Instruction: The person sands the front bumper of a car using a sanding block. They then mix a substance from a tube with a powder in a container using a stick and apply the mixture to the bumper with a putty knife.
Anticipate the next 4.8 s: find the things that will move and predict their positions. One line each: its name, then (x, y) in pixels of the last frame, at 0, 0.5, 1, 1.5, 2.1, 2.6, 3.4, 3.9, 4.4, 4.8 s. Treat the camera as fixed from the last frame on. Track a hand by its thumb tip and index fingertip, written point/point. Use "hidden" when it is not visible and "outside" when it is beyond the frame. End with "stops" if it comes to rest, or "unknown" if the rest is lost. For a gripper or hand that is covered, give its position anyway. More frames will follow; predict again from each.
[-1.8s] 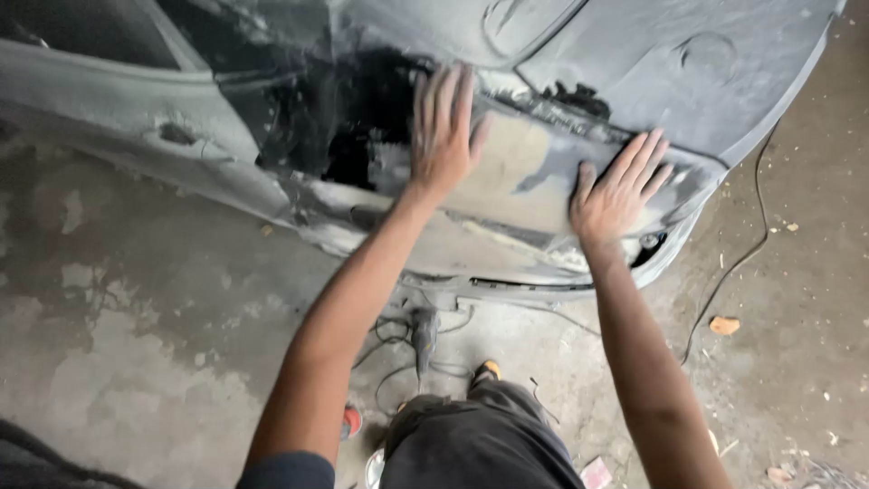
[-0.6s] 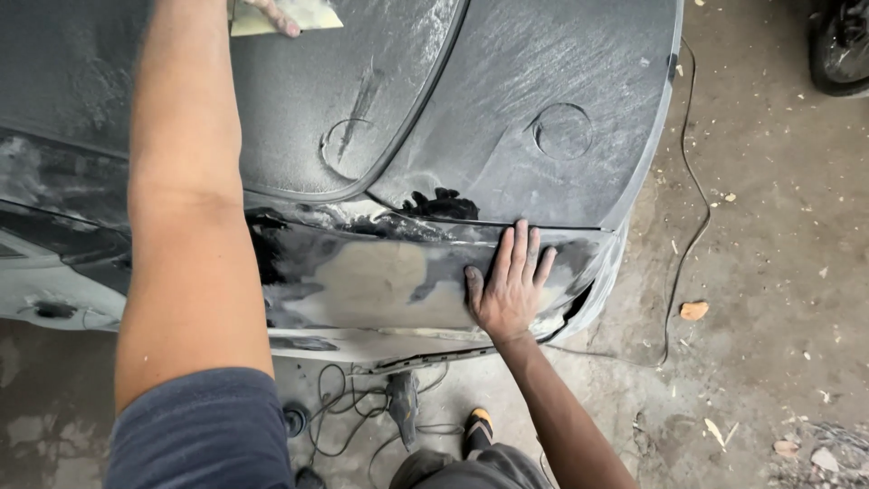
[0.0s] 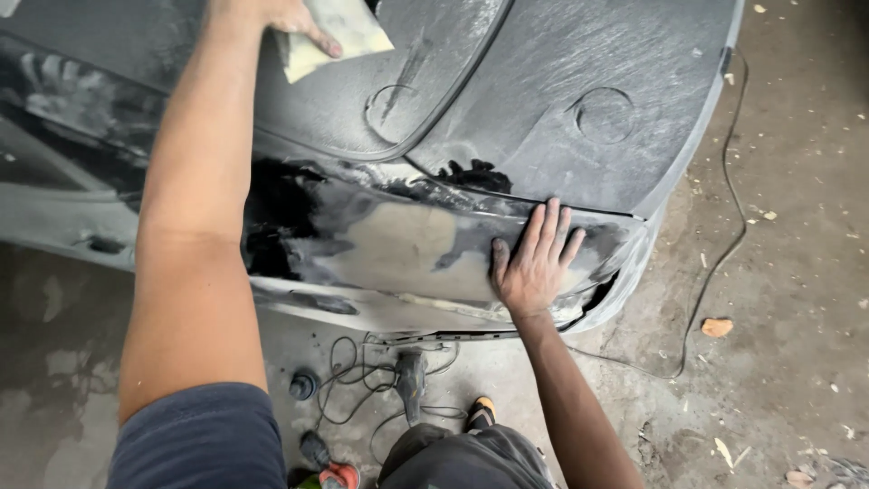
rectangular metal putty spreader: (323, 38) (336, 74) (197, 69) (180, 66) (176, 62) (184, 74) (237, 96) (301, 275) outside outside
angled putty-stained metal spreader: (358, 30) (366, 74) (328, 102) (318, 115) (334, 104) (336, 112) (387, 173) (377, 439) outside outside
left hand: (333, 68)/(300, 37) (352, 113)/(298, 13) (193, 56)/(164, 50) (166, 65)/(153, 57) (164, 56)/(149, 48) (173, 66)/(156, 57) (220, 85)/(191, 63) (380, 478)/(376, 444) outside outside
right hand: (497, 240)/(544, 207) (501, 243)/(548, 212) (427, 188)/(453, 158) (329, 159)/(320, 59) (341, 147)/(371, 65) (341, 149)/(356, 60) (401, 162)/(411, 146) (412, 480)/(420, 376) outside/(437, 486) outside

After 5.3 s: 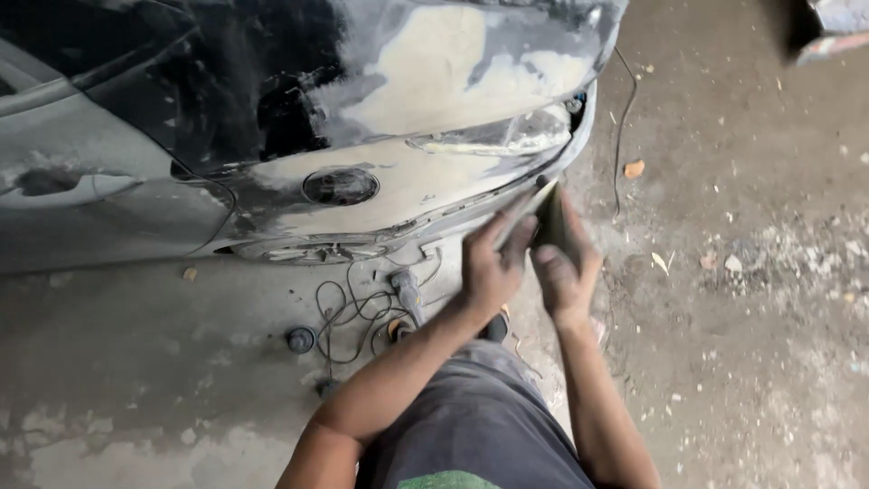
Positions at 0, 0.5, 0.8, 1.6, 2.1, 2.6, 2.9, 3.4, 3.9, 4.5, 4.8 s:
rectangular metal putty spreader: (524, 209) (577, 214) (370, 41) (513, 89) (540, 66) (549, 57) (524, 13) (346, 10) (315, 37) (394, 95) (429, 121)
angled putty-stained metal spreader: (554, 224) (572, 181) (636, 172) (696, 173) (732, 174) (751, 165) (750, 168) (640, 154) (469, 15) outside (506, 93)
left hand: (535, 259)/(545, 226) (577, 216)/(582, 189) (404, 31)/outside (539, 91)/(544, 59) (562, 72)/(564, 37) (586, 60)/(587, 32) (581, 13)/outside (394, 31)/outside (336, 62)/(358, 21) unknown
right hand: (568, 251)/(573, 184) (622, 177)/(606, 206) (691, 171)/(672, 193) (760, 178)/(736, 198) (789, 191)/(768, 205) (816, 174)/(789, 183) (817, 180)/(790, 186) (655, 161)/(654, 149) (479, 53)/(444, 31) (520, 12)/outside (520, 115)/(487, 86)

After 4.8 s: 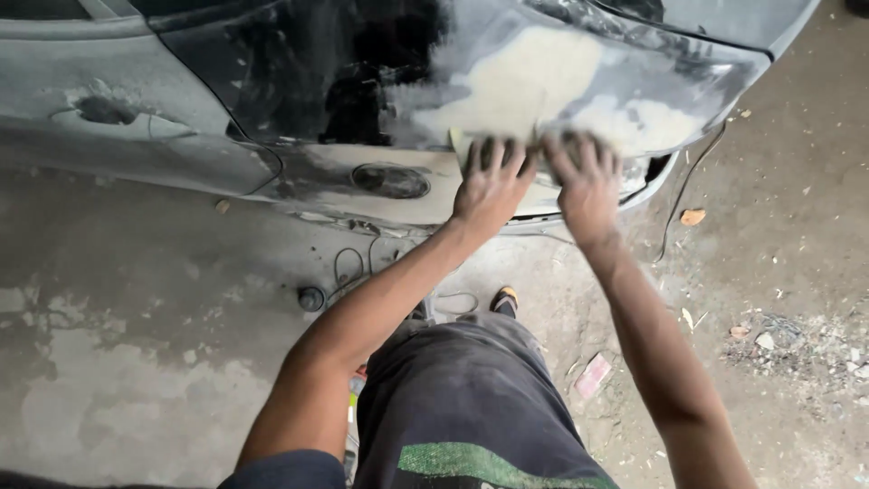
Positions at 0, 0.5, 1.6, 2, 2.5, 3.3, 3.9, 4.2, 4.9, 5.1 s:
rectangular metal putty spreader: (478, 147) (500, 133) (414, 150) (295, 135) (379, 155) (472, 213) (238, 163) (395, 198) (269, 182) (232, 148)
angled putty-stained metal spreader: (568, 143) (613, 92) (512, 121) (538, 107) (514, 100) (415, 90) (415, 85) (416, 85) (425, 80) (424, 81)
left hand: (517, 174)/(530, 143) (541, 154)/(550, 128) (411, 169)/(400, 136) (321, 147)/(296, 127) (403, 172)/(398, 150) (449, 225)/(466, 197) (271, 184)/(259, 175) (382, 213)/(358, 191) (294, 182)/(265, 169) (255, 157)/(226, 145)
right hand: (576, 167)/(550, 130) (628, 134)/(600, 88) (529, 149)/(492, 116) (542, 135)/(506, 102) (507, 129)/(472, 101) (427, 126)/(389, 112) (422, 118)/(389, 107) (427, 112)/(394, 104) stops

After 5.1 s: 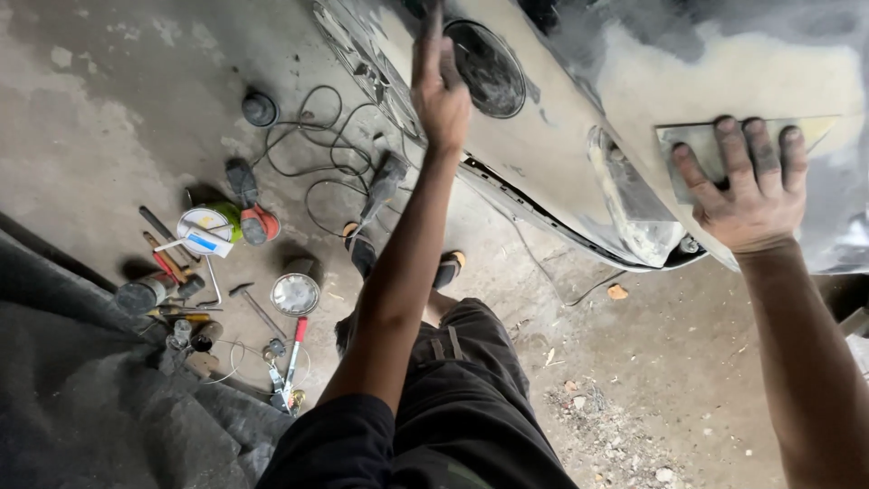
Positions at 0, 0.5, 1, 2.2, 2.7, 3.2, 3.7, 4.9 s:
rectangular metal putty spreader: (434, 22) (561, 229) hidden (554, 248) (486, 173) (494, 193) (486, 201) (643, 95)
angled putty-stained metal spreader: (730, 155) (681, 156) (667, 164) (675, 163) (681, 162) (684, 168) (698, 167) (816, 273)
left hand: (447, 52)/(436, 16) (576, 239)/(594, 224) (422, 151)/(406, 136) (555, 262)/(558, 237) (486, 169)/(484, 162) (504, 213)/(485, 187) (500, 213)/(488, 190) (649, 145)/(728, 116)
right hand: (692, 177)/(683, 148) (647, 187)/(636, 155) (655, 195)/(638, 171) (648, 200)/(630, 167) (671, 190)/(641, 165) (664, 194)/(644, 168) (666, 195)/(654, 171) (790, 268)/(859, 256)

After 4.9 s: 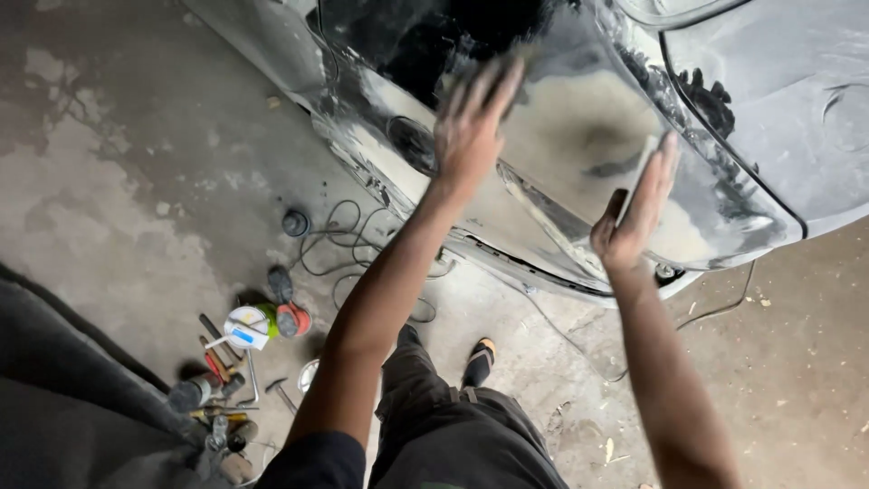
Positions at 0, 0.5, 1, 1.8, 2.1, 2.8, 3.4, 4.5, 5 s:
rectangular metal putty spreader: (471, 79) (632, 284) (589, 222) (595, 262) (596, 273) (539, 202) (514, 305) (484, 247) (443, 230)
angled putty-stained metal spreader: (641, 177) (672, 211) (609, 244) (597, 229) (605, 218) (556, 232) (599, 255) (630, 275) (482, 247)
left hand: (505, 122)/(533, 76) (616, 268)/(647, 235) (590, 234)/(602, 207) (588, 260)/(609, 234) (583, 264)/(597, 232) (540, 217)/(533, 194) (542, 236)/(542, 238) (524, 187)/(511, 192) (242, 194)/(246, 193)
right hand: (625, 181)/(657, 148) (725, 253)/(677, 171) (633, 240)/(620, 191) (661, 239)/(584, 187) (672, 231)/(603, 169) (567, 223)/(572, 189) (629, 240)/(614, 227) (657, 288)/(658, 281) (502, 244)/(501, 233)

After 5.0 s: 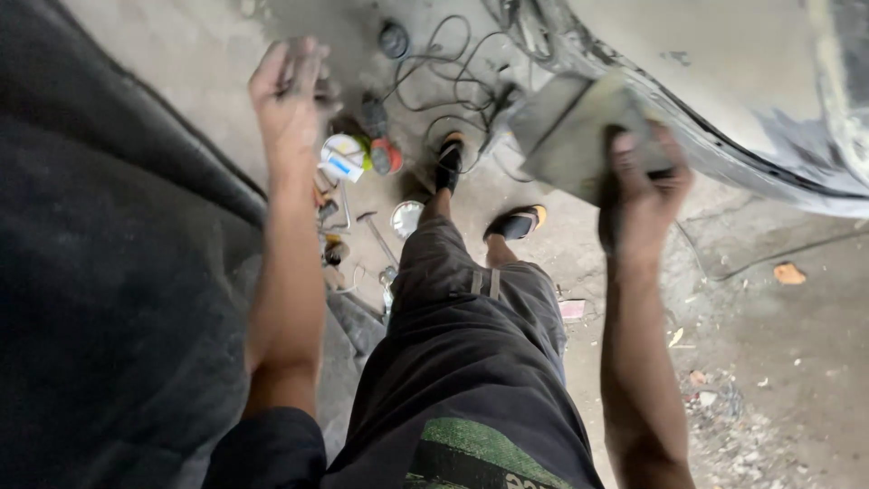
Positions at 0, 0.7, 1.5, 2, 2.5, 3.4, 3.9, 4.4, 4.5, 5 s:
rectangular metal putty spreader: (543, 113) (411, 145) hidden hidden hidden hidden hidden hidden hidden hidden
angled putty-stained metal spreader: (591, 140) (440, 139) (389, 195) (381, 205) (489, 280) (575, 297) (578, 346) (583, 409) (590, 405) (684, 383)
green can with white lid: (345, 155) (345, 155) (366, 168) (358, 169) (482, 215) (544, 254) stops
white and blue tube: (341, 166) (341, 166) (341, 166) (359, 185) (488, 220) (603, 236) (641, 328) (675, 370) (706, 388) outside
thin pale mixing stick: (325, 203) (325, 203) (325, 203) (331, 175) (466, 202) (608, 240) (644, 326) (655, 300) (660, 286) (716, 395)
left hand: (317, 52)/(322, 51) (316, 223)/(313, 229) (368, 188)/(333, 181) (367, 179)/(342, 166) (491, 234)/(476, 194) (603, 238)/(594, 230) (642, 326)/(632, 317) (669, 305)/(663, 295) (670, 286)/(690, 267) (658, 436)/(667, 392)
right hand: (619, 138)/(622, 124) (455, 129)/(462, 119) (379, 175)/(384, 155) (372, 180)/(383, 159) (497, 244)/(517, 228) (597, 282)/(600, 282) (619, 335)/(626, 329) (627, 361)/(628, 349) (663, 363)/(650, 354) (844, 417)/(826, 393)

